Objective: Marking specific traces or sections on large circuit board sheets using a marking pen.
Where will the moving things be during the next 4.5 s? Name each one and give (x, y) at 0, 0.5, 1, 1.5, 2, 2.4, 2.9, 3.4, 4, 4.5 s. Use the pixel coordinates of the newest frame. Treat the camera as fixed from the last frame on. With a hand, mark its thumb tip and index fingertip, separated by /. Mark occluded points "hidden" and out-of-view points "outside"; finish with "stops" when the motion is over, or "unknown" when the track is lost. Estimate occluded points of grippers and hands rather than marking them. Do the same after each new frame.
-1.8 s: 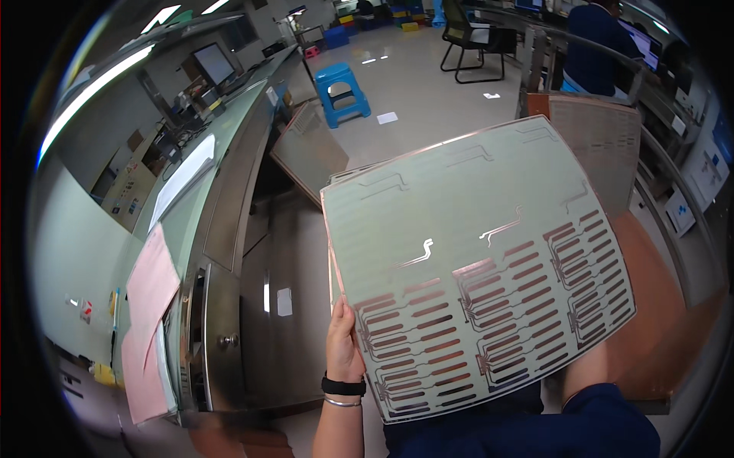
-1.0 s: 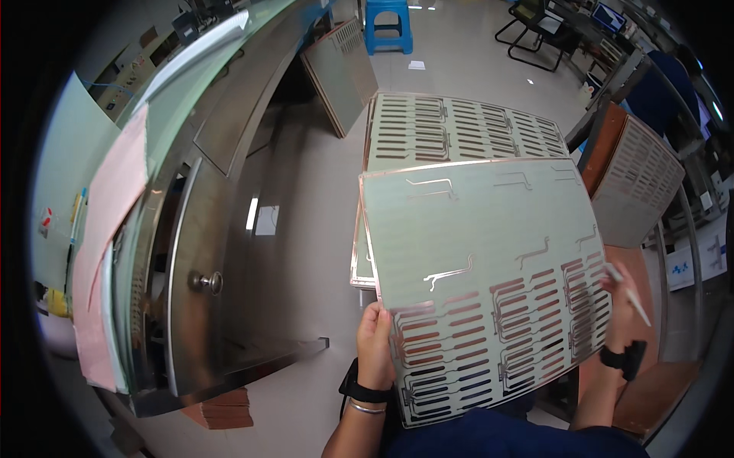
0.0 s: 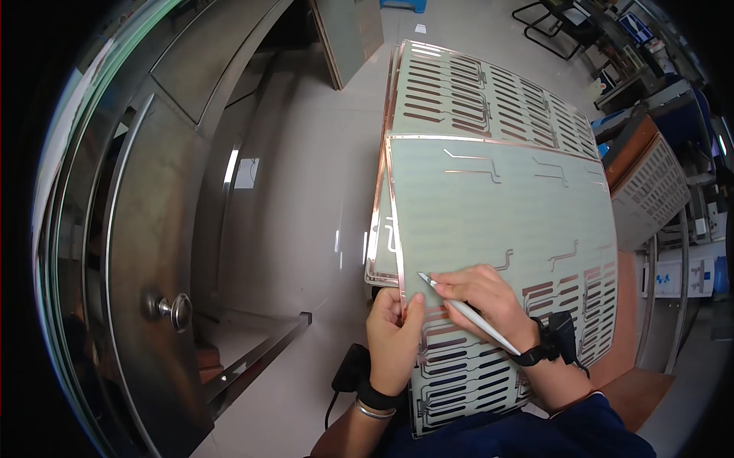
white pen-shaped tool: (469, 314) (474, 315) (476, 311) (492, 274) (491, 271) (485, 252) (467, 289) (470, 286) (472, 281) (465, 276)
right hand: (448, 304)/(442, 291) (451, 305)/(445, 295) (452, 302)/(445, 289) (441, 284)/(451, 276) (440, 281)/(450, 275) (436, 255)/(442, 250) (435, 271)/(441, 264) (434, 268)/(443, 263) (434, 266)/(442, 260) (429, 258)/(435, 252)

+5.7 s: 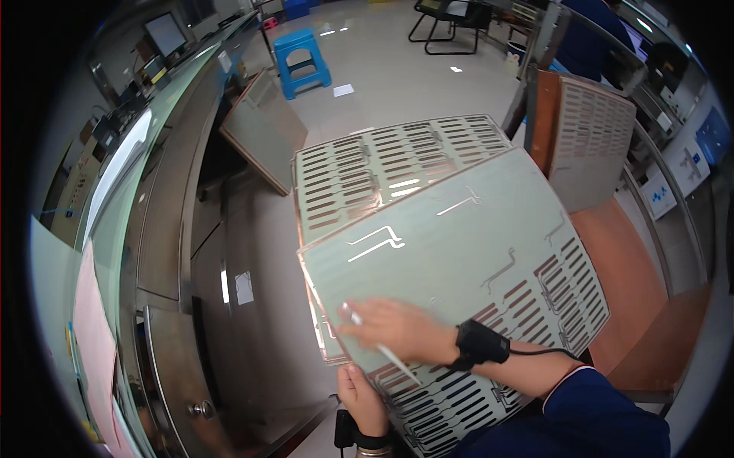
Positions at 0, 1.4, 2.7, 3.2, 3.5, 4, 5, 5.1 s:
pale green circuit board sheet with copper traces: (464, 307) (446, 306) (443, 304) (442, 305) (443, 304) (456, 297) (466, 288) (467, 288)
white pen-shaped tool: (384, 348) (480, 283) (465, 291) (463, 290) (462, 287) (453, 290) (512, 282) (511, 281)
left hand: (349, 365)/(364, 373) (442, 336)/(447, 319) (445, 343)/(450, 331) (445, 344)/(450, 331) (445, 343)/(450, 330) (440, 348)/(445, 335) (441, 337)/(449, 321) (447, 332)/(454, 314)
right hand: (371, 337)/(354, 324) (442, 299)/(447, 292) (444, 285)/(436, 273) (439, 287)/(430, 276) (437, 283)/(429, 272) (429, 284)/(419, 269) (493, 275)/(494, 264) (493, 275)/(494, 263)

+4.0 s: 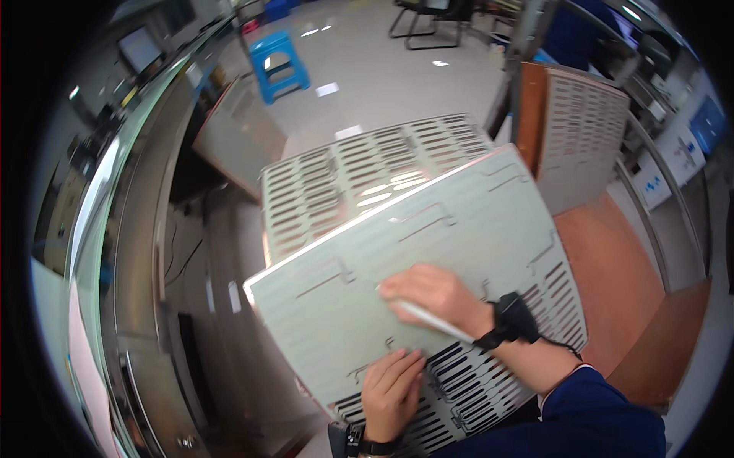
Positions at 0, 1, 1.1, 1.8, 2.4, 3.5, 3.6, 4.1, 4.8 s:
pale green circuit board sheet with copper traces: (434, 319) (445, 309) (445, 309) (448, 308) (453, 308) (452, 309) (451, 308) (443, 306) (438, 309)
white pen-shaped tool: (428, 317) (494, 304) (494, 303) (494, 302) (509, 289) (507, 282) (500, 279) (472, 273) (466, 264)
left hand: (417, 373)/(422, 361) (418, 362)/(425, 346) (424, 357)/(432, 339) (456, 316)/(461, 293) (464, 301)/(473, 278) (461, 301)/(469, 277) (454, 302)/(467, 280) (448, 306)/(465, 293) (451, 306)/(468, 293)
right hand: (401, 310)/(389, 296) (474, 297)/(473, 286) (474, 297)/(474, 286) (470, 294)/(474, 282) (484, 279)/(486, 267) (484, 268)/(483, 256) (476, 268)/(471, 257) (449, 266)/(446, 254) (439, 256)/(435, 242)

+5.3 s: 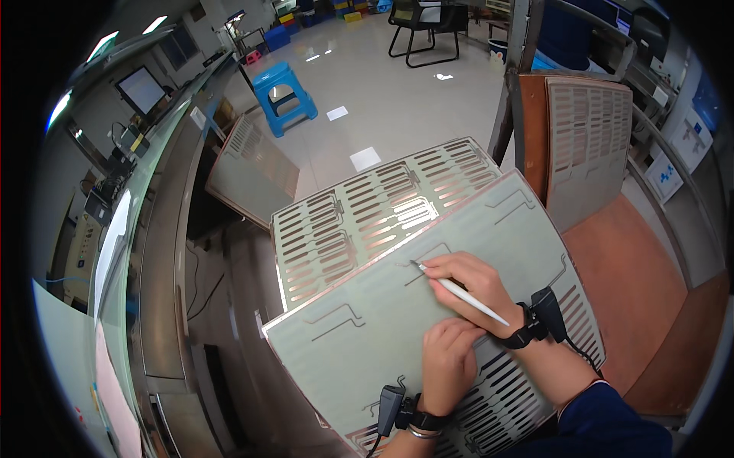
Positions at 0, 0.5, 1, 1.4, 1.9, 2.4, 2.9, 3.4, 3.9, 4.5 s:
pale green circuit board sheet with copper traces: (447, 341) (445, 339) (445, 340) (444, 339) (449, 333) (460, 328) (460, 327) (471, 331) (442, 334) (447, 337)
white pen-shaped tool: (462, 293) (464, 289) (455, 291) (452, 293) (471, 281) (470, 285) (461, 284) (577, 253) (578, 336) (535, 329)
left hand: (464, 343)/(481, 330) (463, 343)/(482, 329) (464, 344)/(482, 330) (463, 345)/(479, 331) (459, 346)/(478, 332) (457, 346)/(474, 332) (450, 346)/(470, 336) (400, 364)/(417, 349) (327, 427)/(332, 419) (332, 428)/(342, 421)
right hand: (435, 285)/(432, 274) (442, 274)/(443, 265) (432, 281)/(429, 268) (429, 277)/(424, 265) (450, 265)/(453, 253) (449, 265)/(455, 255) (441, 270)/(445, 257) (572, 235)/(571, 225) (566, 315)/(567, 300) (520, 314)/(525, 304)

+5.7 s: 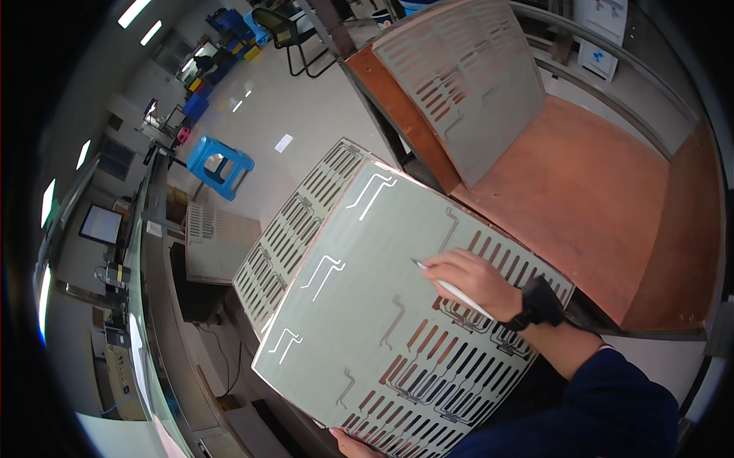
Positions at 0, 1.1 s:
white pen-shaped tool: (455, 292) (587, 268)
left hand: (333, 426)/(348, 421) (332, 424)/(341, 408)
right hand: (440, 285)/(432, 273) (559, 258)/(559, 273)

